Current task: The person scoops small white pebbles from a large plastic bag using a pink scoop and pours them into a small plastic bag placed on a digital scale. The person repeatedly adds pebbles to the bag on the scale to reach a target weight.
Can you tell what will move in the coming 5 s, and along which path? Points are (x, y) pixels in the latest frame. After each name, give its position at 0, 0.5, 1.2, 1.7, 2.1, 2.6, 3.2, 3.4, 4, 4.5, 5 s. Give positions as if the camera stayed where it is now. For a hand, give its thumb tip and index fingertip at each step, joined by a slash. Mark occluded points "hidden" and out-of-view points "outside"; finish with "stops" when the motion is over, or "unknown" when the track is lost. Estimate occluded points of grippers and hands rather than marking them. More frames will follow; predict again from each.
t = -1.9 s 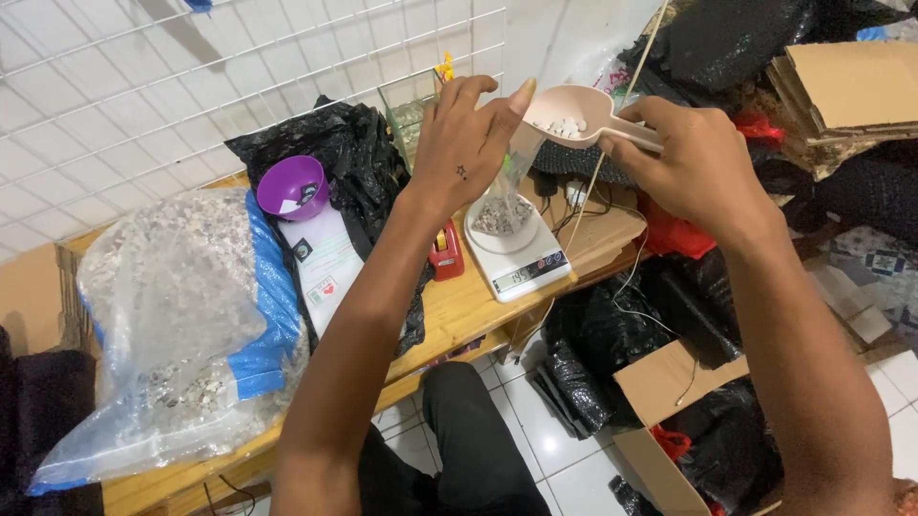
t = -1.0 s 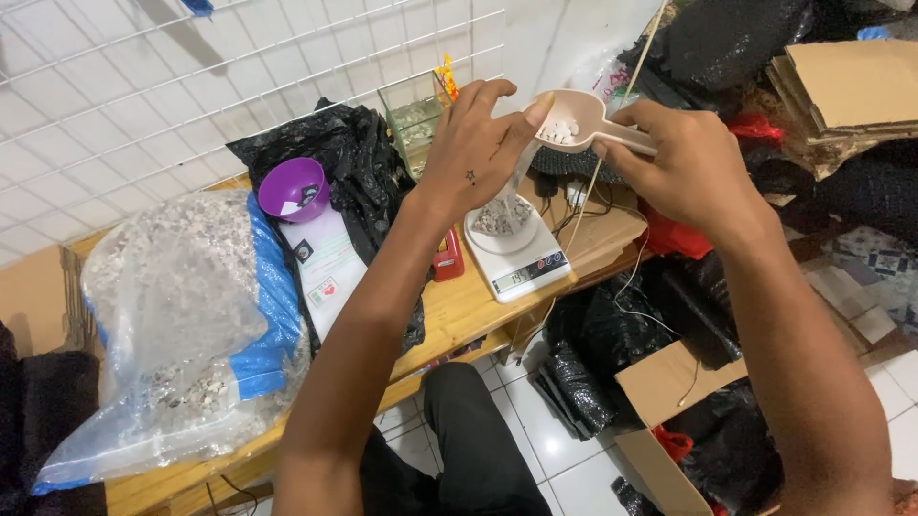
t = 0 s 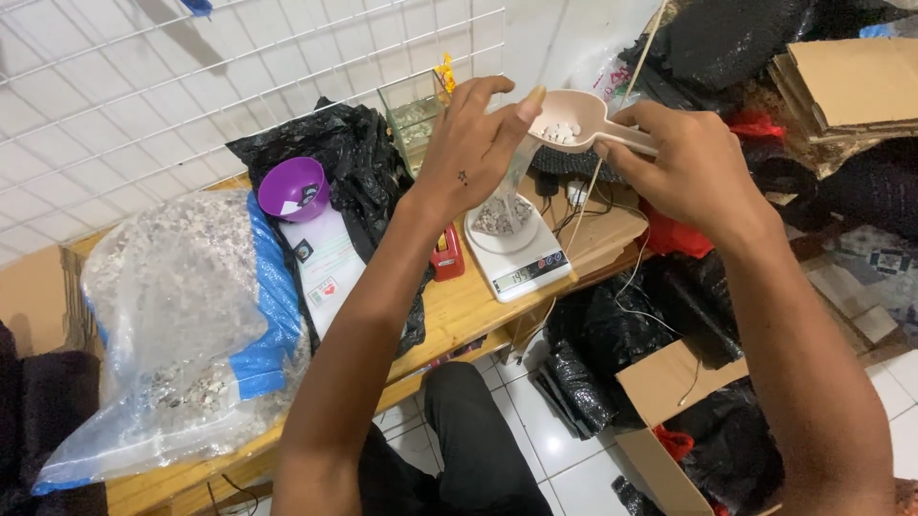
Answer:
left hand: (527, 106)/(526, 134) (537, 117)/(542, 133) (535, 121)/(544, 124) (530, 120)/(530, 132) (531, 118)/(539, 122) (523, 114)/(527, 127) (522, 111)/(530, 116) (533, 118)/(539, 130) (534, 121)/(533, 140) (524, 116)/(523, 141) (510, 114)/(509, 137)

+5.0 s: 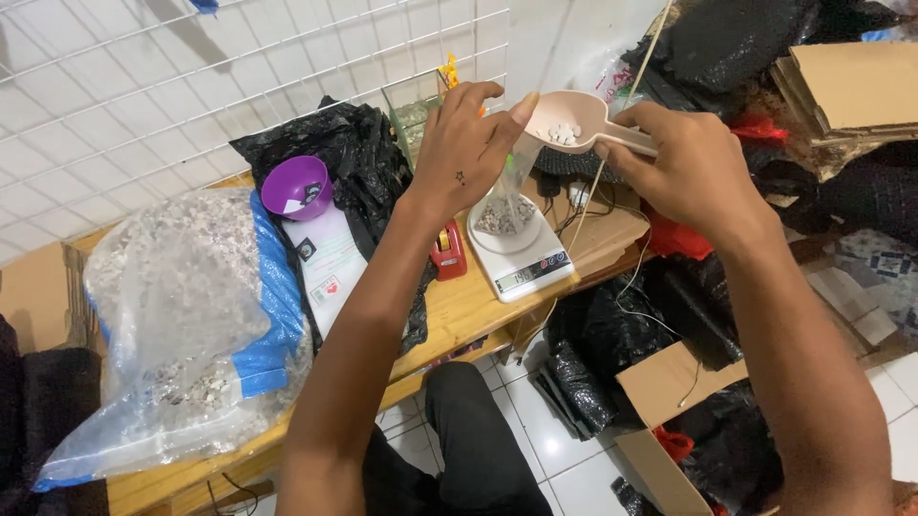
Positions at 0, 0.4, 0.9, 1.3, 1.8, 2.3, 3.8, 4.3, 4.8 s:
left hand: (516, 114)/(514, 137) (551, 115)/(541, 160) (536, 117)/(535, 140) (523, 115)/(523, 138) (530, 118)/(533, 137) (523, 115)/(523, 138) (547, 127)/(545, 155) (532, 124)/(529, 150) (529, 123)/(529, 148)

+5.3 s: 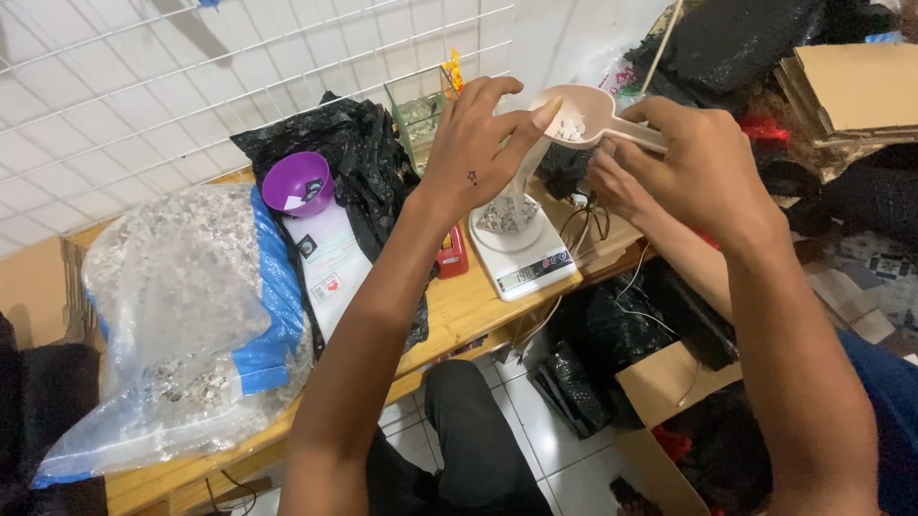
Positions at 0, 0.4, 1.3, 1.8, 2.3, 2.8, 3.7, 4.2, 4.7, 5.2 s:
left hand: (542, 120)/(541, 133) (542, 119)/(544, 125) (544, 118)/(546, 124) (544, 118)/(548, 122) (544, 117)/(547, 121) (544, 115)/(548, 121) (542, 109)/(548, 124) (535, 114)/(540, 125) (534, 105)/(541, 114) (555, 118)/(548, 155)

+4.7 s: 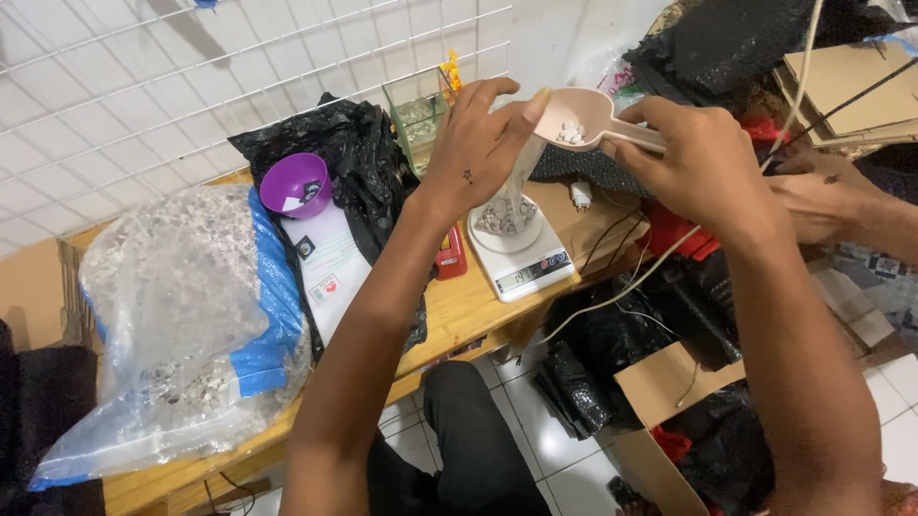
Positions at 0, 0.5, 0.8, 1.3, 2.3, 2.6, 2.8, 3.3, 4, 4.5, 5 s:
left hand: (532, 106)/(539, 114) (552, 119)/(546, 156) (555, 122)/(544, 163) (559, 126)/(558, 147) (552, 122)/(545, 149) (536, 120)/(538, 137) (532, 117)/(531, 134) (526, 108)/(529, 124) (542, 120)/(552, 129) (548, 121)/(542, 159) (549, 126)/(550, 154)

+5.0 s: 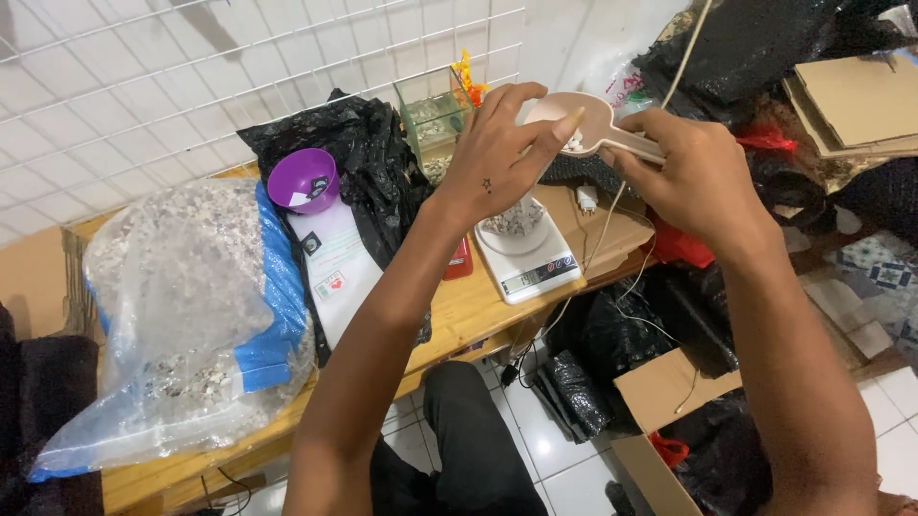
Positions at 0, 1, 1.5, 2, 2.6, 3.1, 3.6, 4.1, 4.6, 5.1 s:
pink plastic scoop: (581, 125) (604, 129) (592, 127) (591, 127) (588, 128) (590, 131) stops
left hand: (567, 129)/(563, 157) (542, 115)/(542, 137) (567, 130)/(559, 157) (568, 135)/(565, 154) (584, 142)/(591, 151) (587, 144)/(585, 158) (562, 130)/(558, 150) (559, 125)/(556, 147) stops
right hand: (613, 156)/(624, 129) (639, 157)/(649, 135) (624, 157)/(633, 137) (623, 157)/(633, 136) (621, 158)/(627, 135) (621, 159)/(630, 142) (631, 159)/(637, 139) stops

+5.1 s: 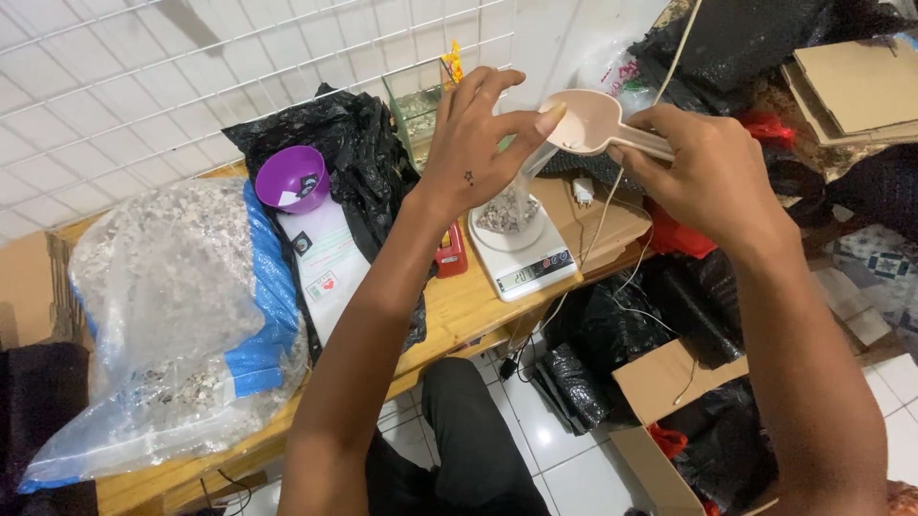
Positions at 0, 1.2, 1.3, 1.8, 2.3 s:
pink plastic scoop: (591, 123) (499, 136) (436, 168) (201, 366) (180, 371)
left hand: (548, 125)/(545, 139) (434, 158)/(432, 100) (359, 197)/(347, 137) (83, 417)/(75, 413) (149, 413)/(132, 390)
right hand: (622, 152)/(631, 129) (539, 176)/(542, 150) (480, 205)/(480, 173) (253, 370)/(240, 346) (209, 376)/(225, 355)

